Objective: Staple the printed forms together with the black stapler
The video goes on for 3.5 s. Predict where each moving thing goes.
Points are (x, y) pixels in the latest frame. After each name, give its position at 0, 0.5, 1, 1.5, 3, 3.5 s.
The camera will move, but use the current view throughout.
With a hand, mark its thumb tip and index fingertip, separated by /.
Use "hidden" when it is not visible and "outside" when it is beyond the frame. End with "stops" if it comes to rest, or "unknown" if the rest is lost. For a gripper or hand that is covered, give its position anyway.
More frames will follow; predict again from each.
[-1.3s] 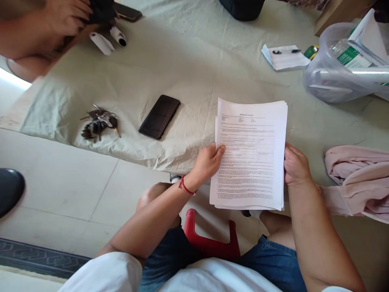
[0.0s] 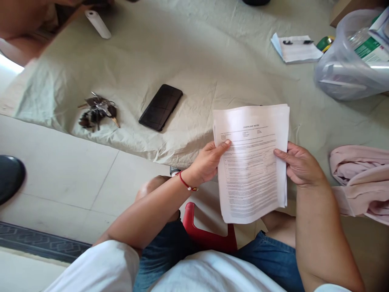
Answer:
stack of printed forms: (251, 162) (248, 203) (247, 206) (247, 209) stops
left hand: (236, 138)/(238, 145) (251, 163)/(250, 171) (249, 158)/(251, 170) (249, 154)/(248, 170) (250, 158)/(250, 176) (247, 157)/(246, 179)
right hand: (273, 148)/(270, 144) (266, 141)/(258, 137) (258, 144)/(250, 148) (253, 150)/(247, 152) (248, 153)/(242, 154) (246, 154)/(241, 156)

